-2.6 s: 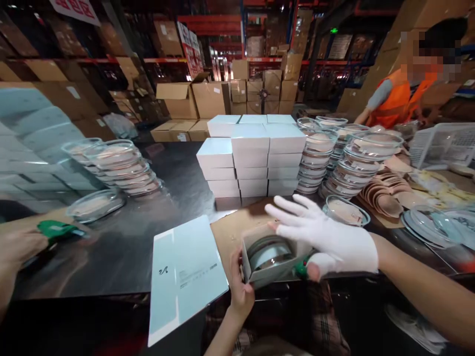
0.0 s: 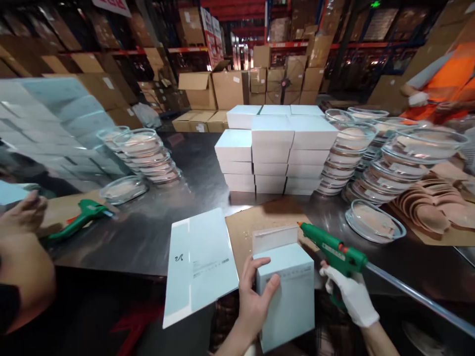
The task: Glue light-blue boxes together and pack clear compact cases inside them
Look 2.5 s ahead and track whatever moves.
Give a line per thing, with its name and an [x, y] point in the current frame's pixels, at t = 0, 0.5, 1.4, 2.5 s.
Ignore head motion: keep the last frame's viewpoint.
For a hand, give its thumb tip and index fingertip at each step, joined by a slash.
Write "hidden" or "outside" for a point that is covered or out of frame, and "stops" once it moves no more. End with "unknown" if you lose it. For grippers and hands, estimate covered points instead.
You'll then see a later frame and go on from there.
green hot glue gun: [334, 255] [311, 239] stops
light-blue box: [285, 291] [283, 290] [274, 305] [205, 223]
left hand: [273, 274]/[267, 264] [270, 275]/[263, 264] [260, 272]/[264, 271] [135, 228]/[151, 215]
right hand: [320, 261]/[319, 265] [305, 242]/[301, 234] [289, 285]/[270, 268] [234, 234]/[225, 230]

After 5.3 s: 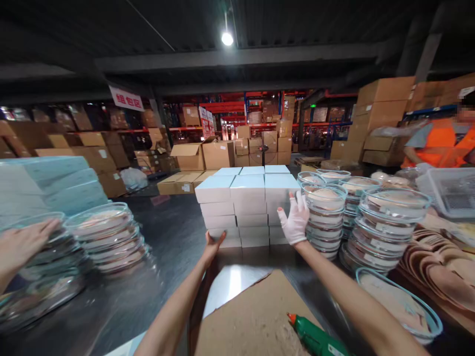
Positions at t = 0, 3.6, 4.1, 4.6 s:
light-blue box: [128, 348] [128, 348] [128, 348] outside
stack of clear compact cases: [324, 222] [313, 203] [320, 224] [317, 221]
right hand: [279, 210]/[289, 197] [302, 180]/[302, 176] [321, 166]/[330, 179] outside

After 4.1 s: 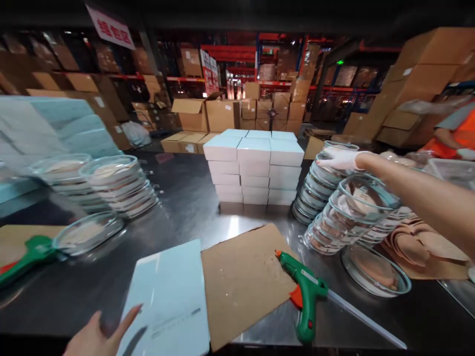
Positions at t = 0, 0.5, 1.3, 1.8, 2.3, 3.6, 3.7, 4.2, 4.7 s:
green hot glue gun: [304, 287] [304, 287] [304, 287] [304, 287] [304, 287] outside outside [317, 324] [305, 284]
light-blue box: [167, 300] [180, 338] outside outside outside outside outside outside outside
right hand: [332, 134]/[338, 149] [320, 335]/[313, 315] outside outside/[307, 336] outside/[305, 327] outside outside [304, 348]/[310, 349] [304, 285]/[309, 299]

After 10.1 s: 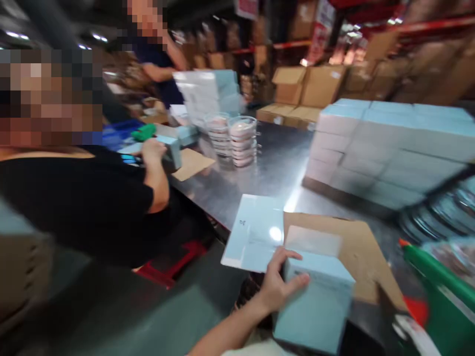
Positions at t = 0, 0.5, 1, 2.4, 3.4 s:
green hot glue gun: hidden [371, 350] [405, 348] [400, 321] [400, 321]
light-blue box: [315, 295] [340, 331] [331, 315] [318, 303] [387, 228]
left hand: [310, 279]/[300, 263] [331, 307]/[325, 293] [322, 300]/[313, 286] [305, 253]/[293, 249] [317, 285]/[312, 259]

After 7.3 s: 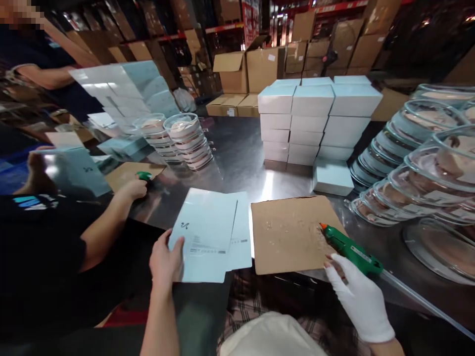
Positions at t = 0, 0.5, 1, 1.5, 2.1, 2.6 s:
green hot glue gun: [352, 252] [352, 252] [352, 252] [352, 252] [352, 252] [360, 266]
light-blue box: [203, 235] [273, 292] [276, 322] [303, 296] [308, 295] [291, 290]
left hand: [182, 237]/[173, 232] [253, 281]/[255, 275] [262, 299]/[268, 276] [279, 315]/[271, 282] [297, 323]/[289, 288] [279, 277]/[277, 268]
right hand: [333, 266]/[328, 258] [323, 272]/[319, 262] [326, 329]/[302, 324] [335, 350]/[346, 286] [349, 290]/[360, 276] [358, 274]/[367, 286]

